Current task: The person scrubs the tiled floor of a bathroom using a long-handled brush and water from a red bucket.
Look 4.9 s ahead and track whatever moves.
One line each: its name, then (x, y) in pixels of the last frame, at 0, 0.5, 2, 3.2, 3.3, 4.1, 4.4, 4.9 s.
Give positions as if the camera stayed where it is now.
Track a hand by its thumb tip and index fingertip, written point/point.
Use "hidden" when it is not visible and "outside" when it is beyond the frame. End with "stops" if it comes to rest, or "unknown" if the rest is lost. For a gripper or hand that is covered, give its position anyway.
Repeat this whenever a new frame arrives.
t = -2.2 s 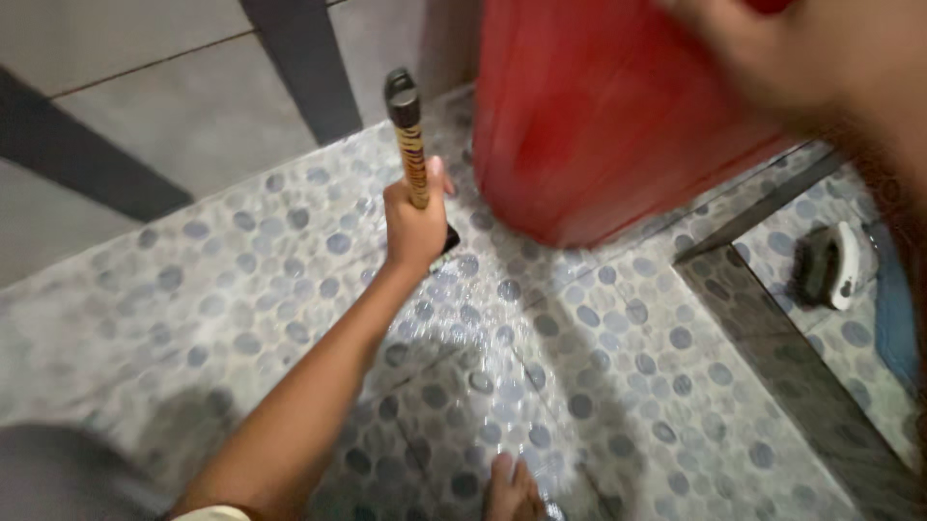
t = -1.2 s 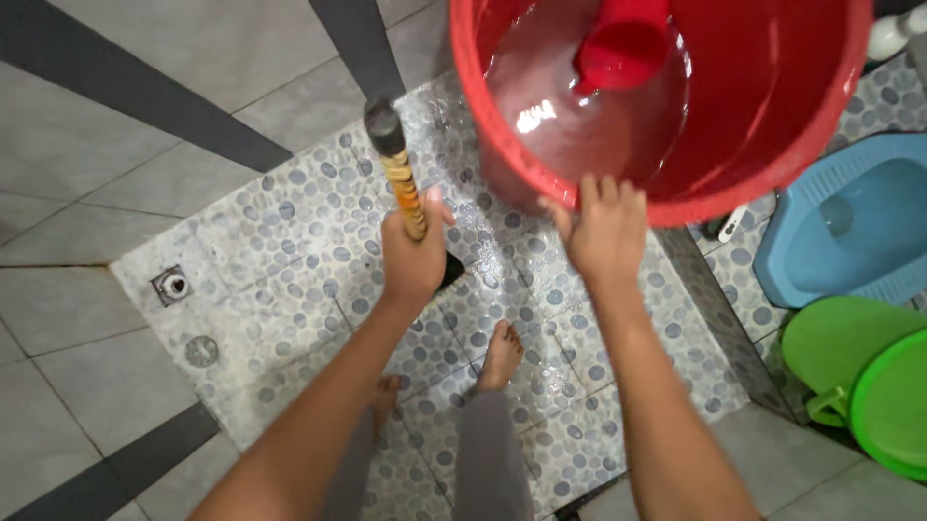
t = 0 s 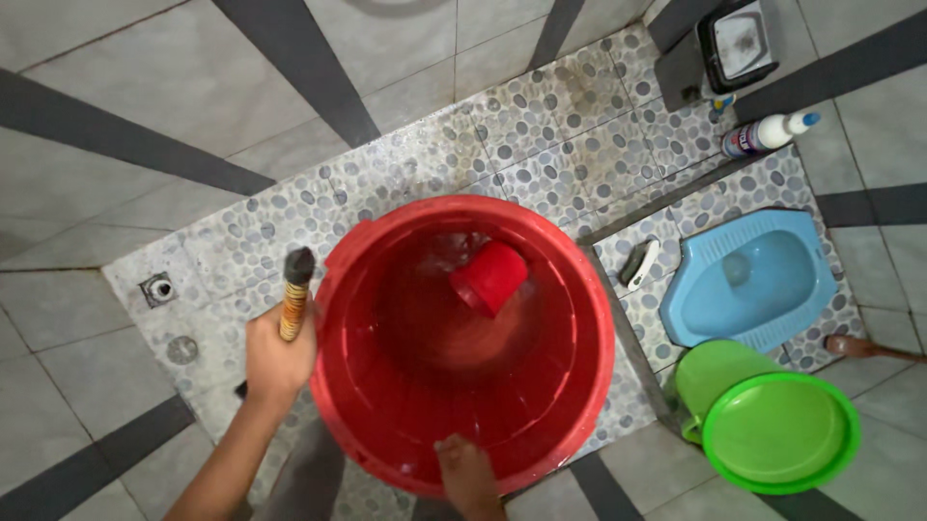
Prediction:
long-handled brush with striped handle: (290, 326) (213, 317) (165, 301) (163, 323) (156, 327) (42, 401) outside outside
red water dipper: (488, 278) (488, 278) (447, 318) (456, 369) (462, 360) (424, 336) stops
left hand: (308, 301)/(308, 320) (228, 283)/(234, 285) (195, 267)/(196, 252) (205, 281)/(209, 263) (198, 284)/(202, 266) (45, 362)/(59, 349) outside outside
right hand: (439, 445)/(444, 452) (465, 401)/(467, 414) (466, 344)/(468, 349) (453, 379)/(451, 386) (453, 372)/(452, 379) (412, 369)/(417, 353) (415, 341)/(419, 333) (251, 332)/(254, 325)

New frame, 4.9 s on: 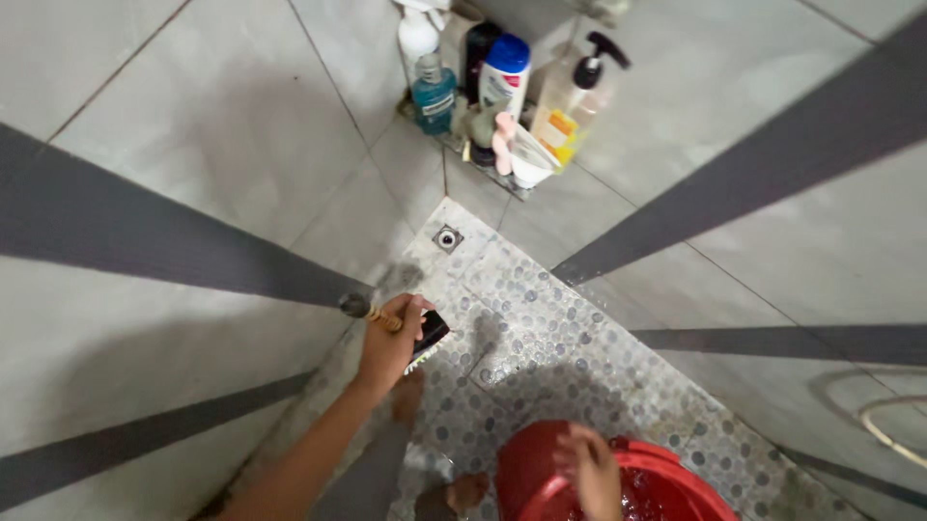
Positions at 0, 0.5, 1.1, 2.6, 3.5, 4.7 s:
long-handled brush with striped handle: (395, 323) (370, 266) (335, 201) outside (795, 461) outside
left hand: (418, 299)/(430, 312) (392, 245)/(400, 259) (357, 178)/(371, 200) outside (799, 457)/(811, 465) outside
right hand: (579, 435)/(573, 425) (487, 224)/(481, 223) (587, 74)/(618, 71) outside outside outside

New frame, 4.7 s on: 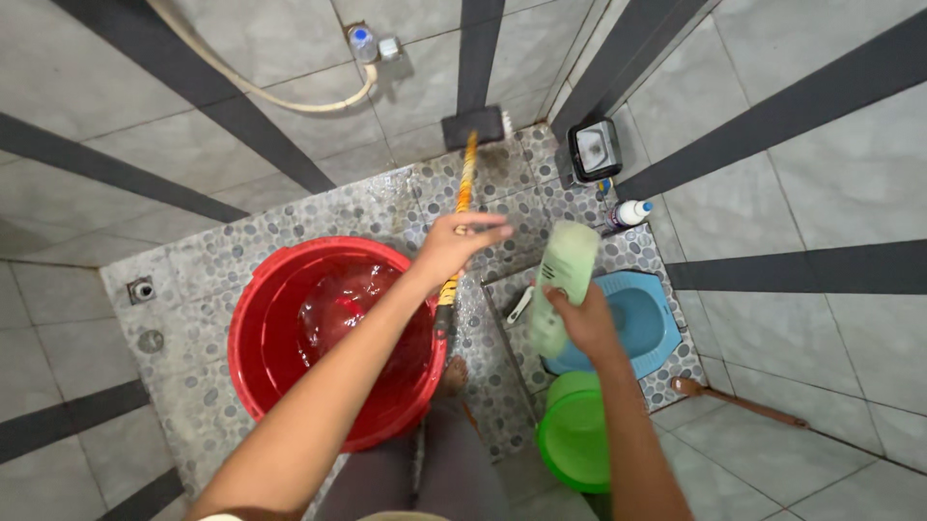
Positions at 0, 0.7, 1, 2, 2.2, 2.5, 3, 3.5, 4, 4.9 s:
long-handled brush with striped handle: (463, 210) (453, 210) (470, 194) (461, 152) (443, 154) (414, 167) (431, 184) (473, 202) (479, 196) (480, 213)
light green shampoo bottle: (562, 287) (551, 263) (561, 224) (579, 201) (605, 163) (652, 112) (540, 186) (503, 191) (512, 192) (515, 200)
left hand: (504, 234)/(503, 224) (491, 226)/(486, 240) (501, 204)/(489, 228) (501, 136)/(478, 170) (476, 132)/(459, 169) (446, 141)/(438, 180) (462, 168)/(462, 193) (501, 196)/(490, 220) (500, 200)/(498, 209) (504, 217)/(498, 228)
right hand: (548, 288)/(546, 280) (547, 281)/(532, 229) (559, 244)/(545, 192) (582, 208)/(573, 181) (614, 179)/(609, 158) (618, 132)/(649, 98) (523, 149)/(530, 174) (505, 186)/(497, 197) (512, 199)/(503, 207) (530, 177)/(505, 180)

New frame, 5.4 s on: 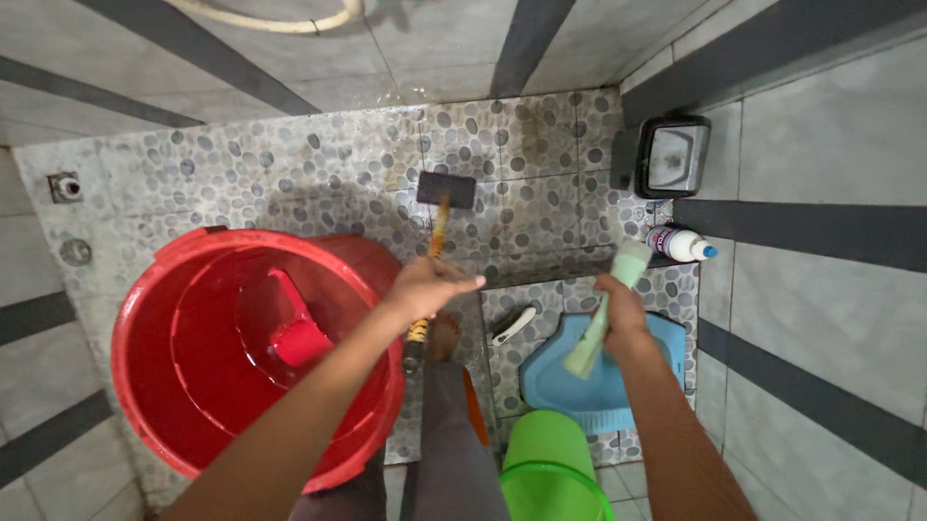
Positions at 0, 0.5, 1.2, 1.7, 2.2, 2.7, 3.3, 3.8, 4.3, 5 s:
long-handled brush with striped handle: (432, 263) (442, 262) (487, 266) (480, 267) (474, 268) (486, 271) (500, 275) (458, 251) (452, 254) (446, 247)
light green shampoo bottle: (607, 308) (563, 300) (530, 283) (520, 285) (514, 289) (522, 295) (569, 297) (623, 227) (590, 250) (637, 217)
left hand: (481, 282)/(465, 289) (490, 272)/(478, 292) (515, 286)/(501, 299) (506, 291)/(499, 290) (503, 293)/(495, 292) (512, 300)/(499, 302) (544, 281)/(524, 309) (500, 244)/(489, 279) (491, 241)/(484, 276) (482, 235)/(479, 272)
right hand: (596, 282)/(598, 288) (569, 258)/(540, 267) (529, 276)/(521, 274) (535, 257)/(515, 260) (538, 260)/(507, 265) (546, 268)/(519, 271) (571, 280)/(553, 273) (664, 214)/(675, 205) (589, 239)/(606, 213) (618, 218)/(650, 200)

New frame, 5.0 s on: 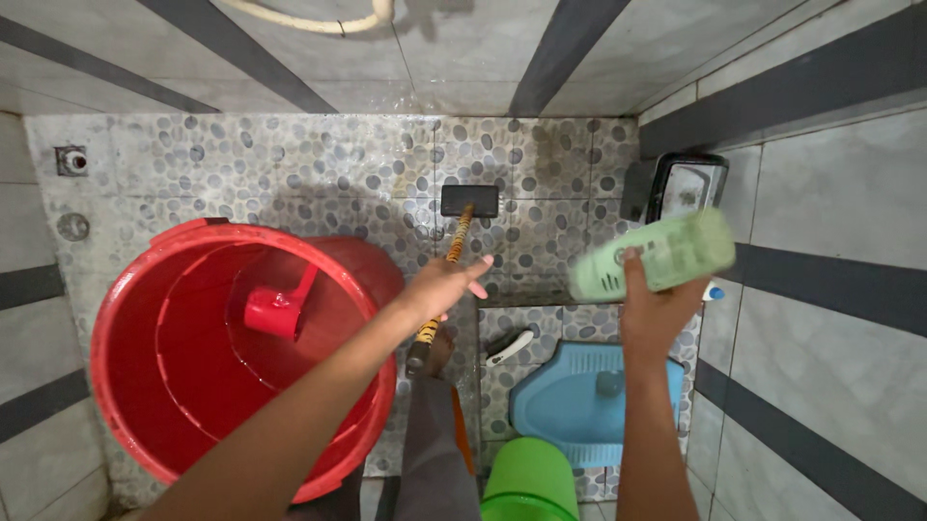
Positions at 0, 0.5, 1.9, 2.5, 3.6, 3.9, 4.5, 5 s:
long-handled brush with striped handle: (450, 265) (452, 257) (443, 248) (485, 254) (461, 261) (465, 248) (460, 255) (473, 262)
light green shampoo bottle: (653, 256) outside (711, 188) (553, 274) (471, 324) (470, 321) (492, 318) (514, 300)
left hand: (490, 256)/(482, 294) (490, 244)/(484, 283) (477, 239)/(472, 277) (521, 232)/(520, 264) (492, 272)/(477, 289) (487, 273)/(476, 271) (499, 276)/(481, 284) (505, 297)/(486, 296)
right hand: (633, 255)/(668, 239) (705, 217)/(752, 186) (681, 176)/(713, 158) (525, 274)/(537, 268) (503, 279)/(477, 290) (501, 279)/(482, 284) (502, 307)/(492, 301) (526, 297)/(502, 290)

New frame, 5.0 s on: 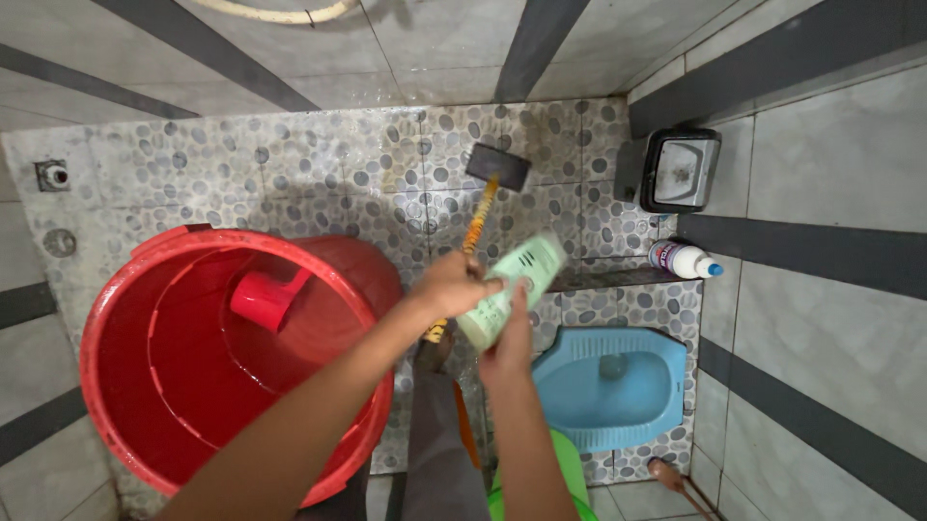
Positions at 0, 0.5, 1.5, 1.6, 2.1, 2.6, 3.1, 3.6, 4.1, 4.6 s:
long-handled brush with striped handle: (466, 253) (469, 252) (403, 253) (405, 253) (406, 249) (392, 248) (349, 263) (329, 273) (335, 271) (336, 267)
light green shampoo bottle: (511, 289) (504, 292) (567, 330) (575, 329) (618, 276) (640, 258) (568, 290) (526, 294) (527, 312) (538, 264)
left hand: (501, 287)/(482, 287) (490, 289)/(478, 280) (450, 291)/(429, 293) (450, 290)/(429, 293) (452, 284)/(433, 289) (439, 280)/(421, 283) (402, 283)/(387, 301) (381, 293)/(380, 302) (387, 290)/(385, 301) (389, 281)/(386, 291)
right hand: (523, 286)/(498, 280) (510, 294)/(494, 291) (554, 299)/(558, 303) (558, 304)/(567, 310) (603, 296)/(628, 284) (616, 261)/(651, 246) (558, 278)/(573, 274) (523, 270)/(517, 270) (527, 289)/(517, 295) (535, 234)/(527, 239)

